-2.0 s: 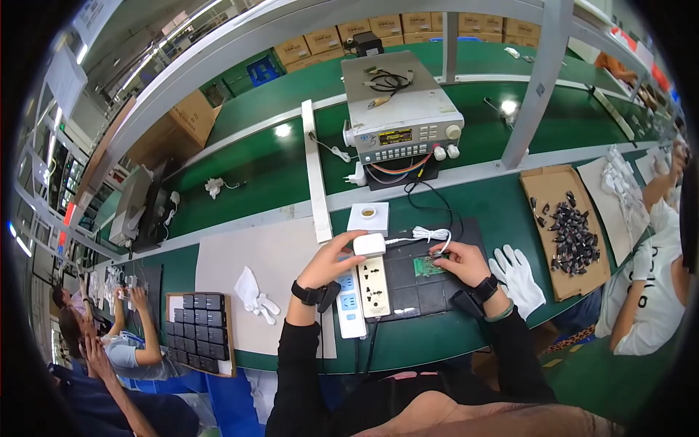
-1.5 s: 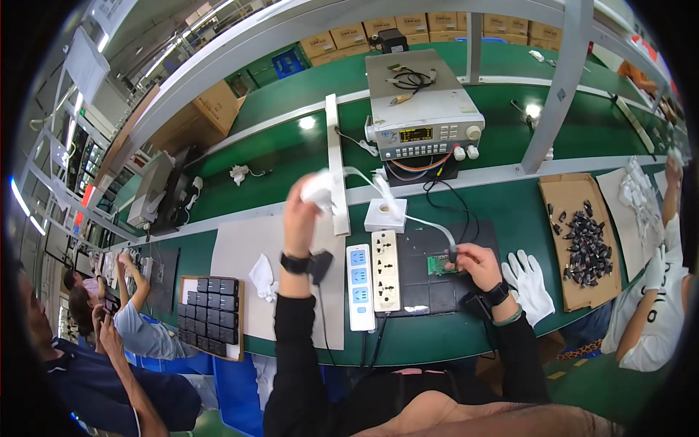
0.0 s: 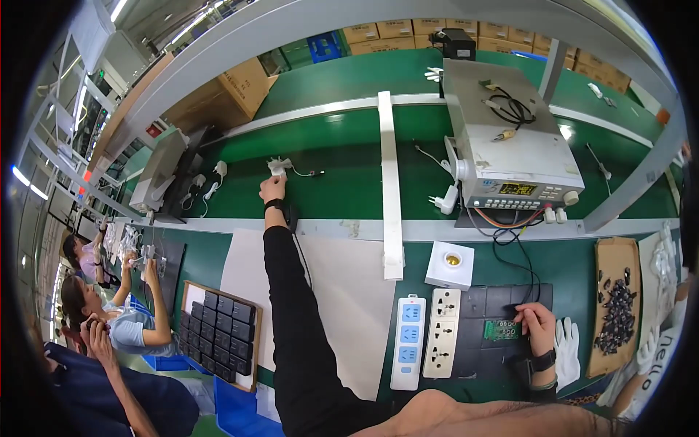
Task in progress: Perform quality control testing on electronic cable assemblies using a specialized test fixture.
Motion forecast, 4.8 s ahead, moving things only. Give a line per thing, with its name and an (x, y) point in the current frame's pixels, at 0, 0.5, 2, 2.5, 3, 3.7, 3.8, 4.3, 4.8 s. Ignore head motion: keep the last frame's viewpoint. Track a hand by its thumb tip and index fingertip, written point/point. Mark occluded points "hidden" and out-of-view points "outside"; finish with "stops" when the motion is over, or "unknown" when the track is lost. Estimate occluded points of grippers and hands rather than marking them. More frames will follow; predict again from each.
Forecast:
white power adapter with bundled cable: (277, 168) outside (496, 312) (491, 307) (488, 305) (481, 298) (481, 299) (478, 296) (476, 292)
left hand: (284, 176)/(280, 176) (378, 216)/(382, 221) (481, 290)/(472, 289) stops
right hand: (527, 310)/(519, 309) (508, 344)/(517, 306) (510, 320)/(510, 314) stops

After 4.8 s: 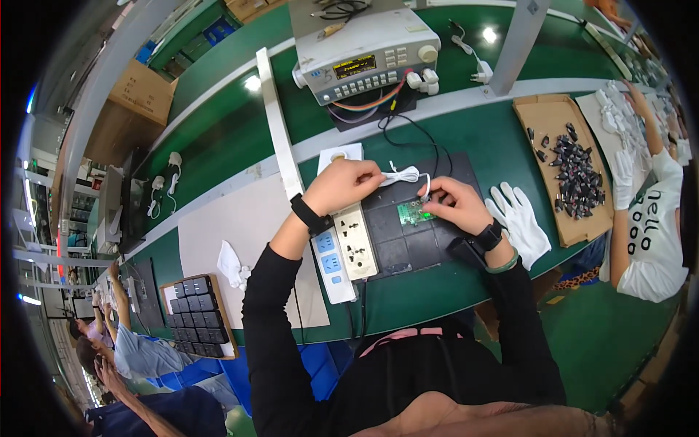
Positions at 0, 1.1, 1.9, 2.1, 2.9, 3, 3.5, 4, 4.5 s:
white power adapter with bundled cable: (362, 179) (243, 121) (303, 125) (314, 126) hidden hidden hidden hidden hidden
left hand: (381, 179)/(375, 181) (269, 70)/(279, 87) (308, 119)/(301, 108) (269, 173)/(252, 152) (258, 254)/(261, 244) (249, 245)/(254, 238) (257, 228)/(261, 220) (265, 228)/(275, 223) (277, 227)/(285, 224)
right hand: (427, 206)/(425, 195) (432, 201)/(421, 179) (423, 195)/(410, 186) (424, 183)/(407, 174) (446, 184)/(419, 175) (442, 186)/(417, 178) (438, 177)/(416, 171) (448, 174)/(421, 183) (441, 180)/(420, 190)

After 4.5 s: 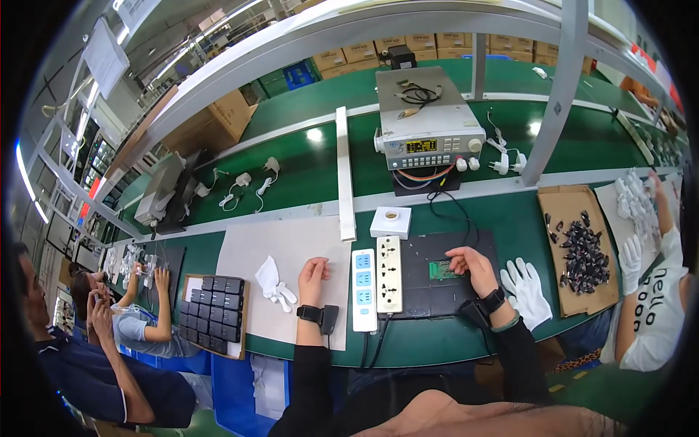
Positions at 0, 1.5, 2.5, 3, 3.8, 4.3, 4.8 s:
white power adapter with bundled cable: (271, 165) (271, 165) (271, 165) (291, 187) (371, 268) (384, 233) (395, 244)
left hand: (320, 261)/(326, 260) (325, 262)/(331, 261) (297, 176)/(300, 174) (296, 166)/(298, 159) (378, 288)/(386, 240) (387, 245)/(388, 228) (401, 260)/(402, 242)
right hand: (467, 248)/(449, 254) (462, 255)/(450, 262) (457, 264)/(450, 267) (456, 277)/(449, 274) (422, 277)/(441, 239) (498, 244)/(479, 246) (459, 263)/(454, 250)

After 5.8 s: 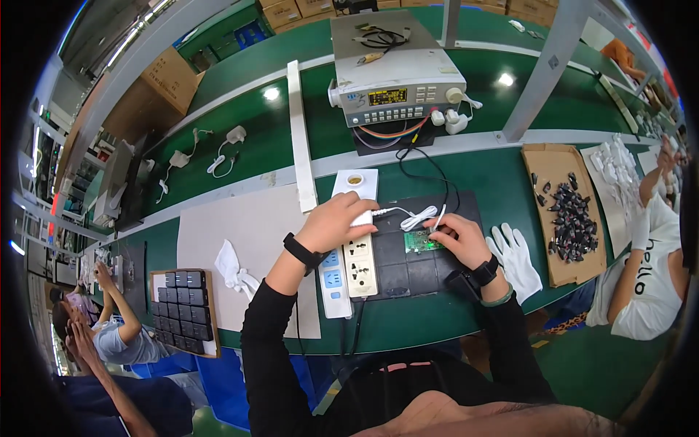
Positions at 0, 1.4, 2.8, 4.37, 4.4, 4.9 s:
white power adapter with bundled cable: (360, 217) (351, 217) (352, 215) (327, 128) (327, 136) (344, 144)
white power adapter with bundled cable: (235, 134) (206, 147) (362, 275) (366, 266) stops
left hand: (373, 230)/(374, 208) (221, 149)/(210, 152) (365, 282)/(377, 256) (321, 137)/(317, 121) (329, 146)/(327, 131) (252, 141)/(249, 127)
right hand: (434, 236)/(428, 225) (450, 250)/(444, 230) (472, 256)/(465, 247) (426, 239)/(421, 225) (425, 239)/(420, 225) (434, 251)/(427, 224)

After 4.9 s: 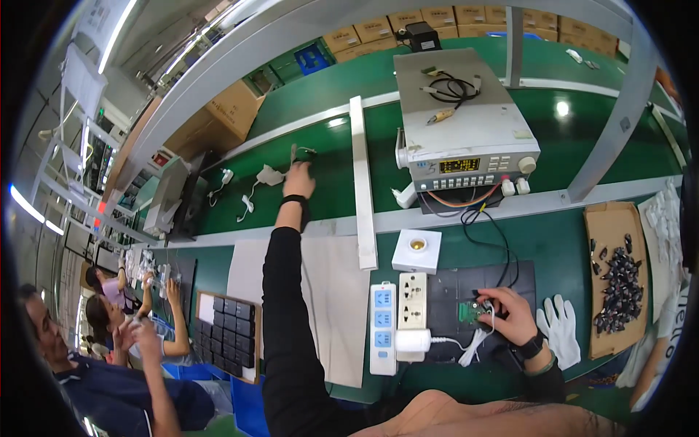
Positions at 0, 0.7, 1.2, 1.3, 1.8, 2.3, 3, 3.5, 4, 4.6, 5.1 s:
white power adapter with bundled cable: (269, 175) (289, 188) (357, 355) (353, 347) (414, 284) stops
left hand: (311, 177)/(308, 163) (290, 174)/(291, 177) (351, 341)/(366, 341) (356, 339)/(368, 343) (431, 270)/(423, 278) (405, 276)/(411, 270) (406, 341)/(415, 318) stops
right hand: (484, 320)/(482, 293) (491, 310)/(487, 285) (431, 383)/(440, 338) (447, 393)/(437, 371) (562, 292)/(544, 273) (493, 299)/(487, 283) (485, 302)/(481, 287) (490, 301)/(490, 287) (486, 303)/(489, 288) (486, 304)/(488, 288) (491, 297)/(488, 281)

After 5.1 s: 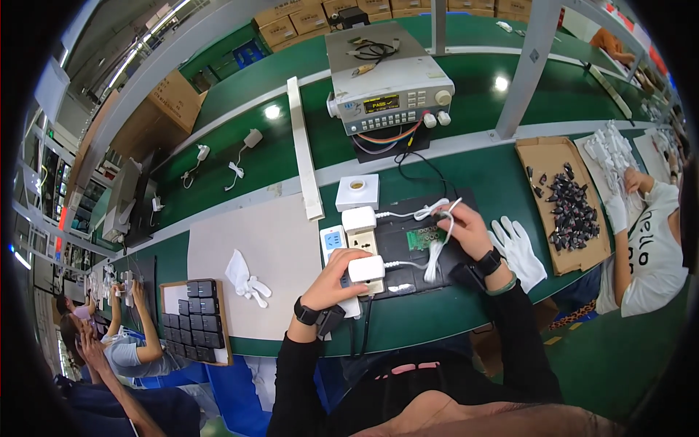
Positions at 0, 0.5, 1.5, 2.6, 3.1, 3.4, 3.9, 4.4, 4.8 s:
white power adapter with bundled cable: (366, 268) (238, 154) (343, 146) hidden hidden hidden hidden hidden hidden
white power adapter with bundled cable: (358, 220) (358, 218) (359, 221) (358, 218) (358, 218) (358, 218) (358, 218) (358, 218) (323, 194)
white power adapter with bundled cable: (252, 138) (252, 138) hidden (234, 199) (382, 291) (318, 246) (370, 267) (366, 269) (364, 269)
left hand: (366, 285)/(367, 256) (226, 166)/(230, 144) (278, 129)/(268, 118) (237, 183)/(238, 150) (292, 284)/(325, 272) (336, 258)/(327, 232) (381, 279)/(376, 252) (354, 252)/(354, 224) (317, 208)/(312, 181)
right hand: (438, 226)/(432, 212) (431, 222)/(423, 210) (432, 244)/(426, 228) (463, 217)/(462, 201) (390, 296)/(384, 279) (455, 308)/(454, 303) (475, 255)/(473, 253) (437, 234)/(434, 221) (436, 228)/(433, 214)

